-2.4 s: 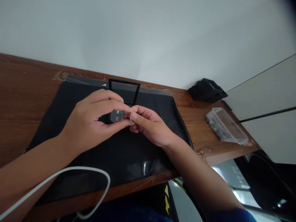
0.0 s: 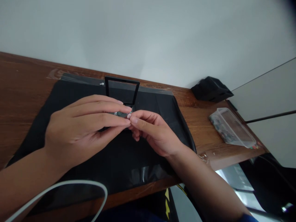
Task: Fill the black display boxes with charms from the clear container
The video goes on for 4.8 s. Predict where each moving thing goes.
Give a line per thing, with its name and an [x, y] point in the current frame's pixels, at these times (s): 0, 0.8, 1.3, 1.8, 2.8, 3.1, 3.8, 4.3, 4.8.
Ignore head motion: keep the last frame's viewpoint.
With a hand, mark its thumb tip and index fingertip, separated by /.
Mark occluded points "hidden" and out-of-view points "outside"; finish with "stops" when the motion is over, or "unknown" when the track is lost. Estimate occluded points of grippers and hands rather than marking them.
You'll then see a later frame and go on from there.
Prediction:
left hand: [129, 118]/[132, 128] [128, 118]/[131, 110] [127, 120]/[131, 114] [126, 117]/[133, 119] [127, 118]/[131, 124] [126, 118]/[129, 125] [127, 122]/[130, 125] [127, 120]/[129, 127] [127, 119]/[127, 125]
right hand: [128, 119]/[129, 123] [125, 121]/[131, 126] [125, 123]/[129, 124] [126, 121]/[131, 125] [130, 116]/[135, 121] stops

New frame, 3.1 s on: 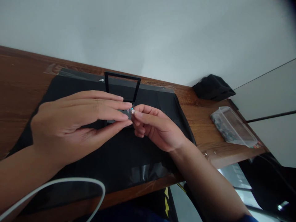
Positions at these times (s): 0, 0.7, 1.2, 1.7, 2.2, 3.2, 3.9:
small pink and teal charm: [132, 111] [132, 111] [131, 112] [130, 113] [130, 114] [130, 117] [129, 113]
left hand: [127, 115]/[130, 122] [127, 119]/[131, 122] [128, 117]/[130, 124] [127, 116]/[128, 122] [127, 113]/[130, 113] [126, 115]/[129, 123] [124, 114]/[125, 119]

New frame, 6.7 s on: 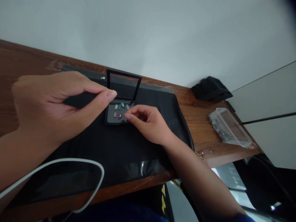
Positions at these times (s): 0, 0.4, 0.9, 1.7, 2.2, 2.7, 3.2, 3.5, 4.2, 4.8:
left hand: [111, 90]/[107, 98] [115, 90]/[112, 102] [113, 110]/[111, 109] [118, 115]/[122, 116] [120, 110]/[120, 114] [125, 115]/[123, 118] [126, 115]/[122, 118] [122, 112]/[118, 117] [111, 115]/[111, 111] [112, 115]/[111, 110]
right hand: [123, 114]/[124, 117] [123, 113]/[123, 115] [125, 122]/[125, 120] [127, 121]/[119, 121] [124, 122]/[122, 123] [126, 124]/[128, 125] [128, 120]/[125, 121] [130, 119]/[127, 116] [125, 121]/[123, 116] [117, 120]/[122, 118]

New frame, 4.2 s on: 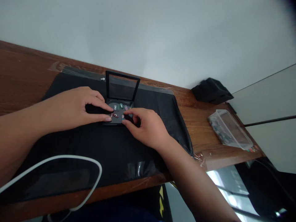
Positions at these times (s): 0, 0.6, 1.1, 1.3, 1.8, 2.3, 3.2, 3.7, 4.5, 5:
left hand: [110, 116]/[110, 111] [111, 115]/[111, 110] [115, 113]/[113, 110] [115, 114]/[113, 112] [114, 116]/[115, 115] [113, 113]/[114, 109] [111, 108]/[114, 109] [112, 110]/[106, 111] [113, 116]/[111, 111] [114, 117]/[110, 115]
right hand: [123, 121]/[122, 116] [116, 121]/[121, 118] [120, 118]/[119, 116] [119, 118]/[121, 119] [121, 118]/[123, 121] [121, 118]/[122, 118] [120, 117]/[123, 120] [121, 117]/[122, 119] [124, 118]/[120, 115] [119, 119]/[116, 119]

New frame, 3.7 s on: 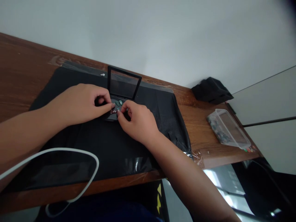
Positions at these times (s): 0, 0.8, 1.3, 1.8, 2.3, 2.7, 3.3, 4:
left hand: [112, 106]/[105, 107] [112, 111]/[111, 107] [113, 113]/[109, 111] [112, 110]/[109, 110] [110, 108]/[111, 112] [110, 108]/[112, 112] [113, 113]/[106, 112] [115, 113]/[111, 111]
right hand: [120, 113]/[122, 115] [123, 114]/[119, 111] [118, 115]/[115, 115] [118, 118]/[114, 117] [121, 115]/[120, 114] [121, 116]/[121, 114] [120, 115]/[122, 112] [120, 113]/[122, 117]

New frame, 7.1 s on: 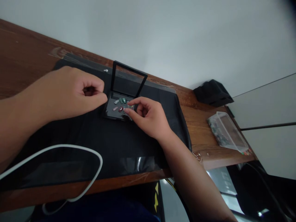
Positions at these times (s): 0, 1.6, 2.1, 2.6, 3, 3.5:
small pale silver charm: hidden hidden hidden [239, 110] [147, 91] [137, 104]
left hand: [101, 97]/[87, 102] [115, 107]/[102, 104] [116, 109]/[104, 106] [120, 105]/[105, 103] [126, 101]/[121, 91] [134, 105]/[139, 103]

